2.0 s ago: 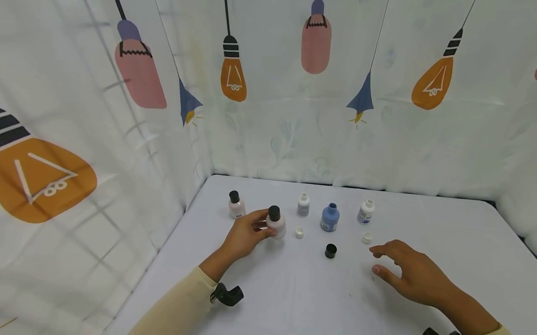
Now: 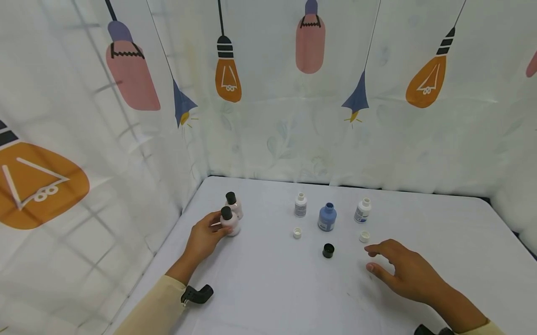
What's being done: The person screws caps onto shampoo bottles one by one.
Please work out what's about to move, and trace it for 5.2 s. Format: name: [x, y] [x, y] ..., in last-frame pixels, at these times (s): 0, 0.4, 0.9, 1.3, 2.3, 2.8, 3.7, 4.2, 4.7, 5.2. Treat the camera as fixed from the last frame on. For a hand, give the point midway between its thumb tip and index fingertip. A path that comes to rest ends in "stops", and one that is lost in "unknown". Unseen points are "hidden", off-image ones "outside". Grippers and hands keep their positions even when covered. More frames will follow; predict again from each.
left hand: [218, 223] [217, 224] [211, 226] [240, 231] [293, 230] [309, 225] [317, 219] stops
right hand: [360, 263] [358, 263] [360, 263] [359, 262] [343, 257] [333, 255] [325, 254] stops

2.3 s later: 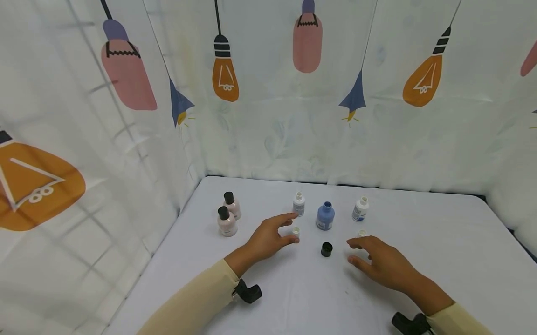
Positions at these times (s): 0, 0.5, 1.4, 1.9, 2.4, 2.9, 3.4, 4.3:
blue bottle: [325, 217] [325, 217] [325, 217] [326, 216] [326, 216] [325, 217] [328, 221] [325, 243]
black bottle cap: [326, 249] [326, 249] [326, 249] [327, 248] [326, 248] [330, 249] [340, 249] [350, 249]
left hand: [291, 229] [307, 224] [316, 218] [318, 216] [319, 217] [319, 218] [322, 223] [319, 245]
right hand: [341, 256] [331, 254] [323, 253] [321, 252] [319, 252] [322, 254] [331, 254] [341, 254]

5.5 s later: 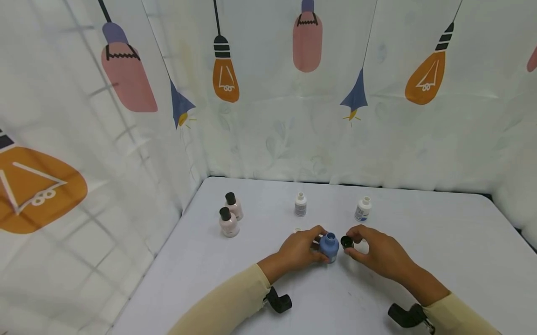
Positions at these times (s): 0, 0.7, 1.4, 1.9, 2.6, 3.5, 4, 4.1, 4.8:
black bottle cap: [347, 242] [343, 238] [343, 236] [338, 234] [332, 237] stops
right hand: [341, 248] [336, 245] [336, 241] [331, 237] [324, 242] stops

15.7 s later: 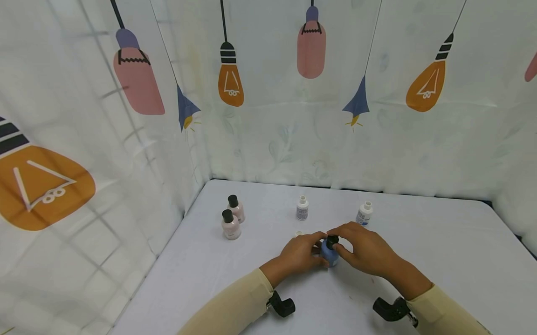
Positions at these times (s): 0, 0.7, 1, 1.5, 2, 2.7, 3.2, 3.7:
blue bottle: [330, 252] [330, 253] [330, 253] [330, 252] [330, 253] [330, 253] [331, 247] [334, 237]
black bottle cap: [332, 241] [333, 241] [332, 240] [332, 241] [332, 240] [332, 240] [334, 237] [336, 227]
left hand: [322, 253] [322, 254] [323, 254] [323, 254] [323, 254] [322, 256] [324, 252] [326, 240]
right hand: [324, 245] [325, 244] [326, 245] [325, 244] [325, 245] [325, 246] [330, 237] [338, 231]

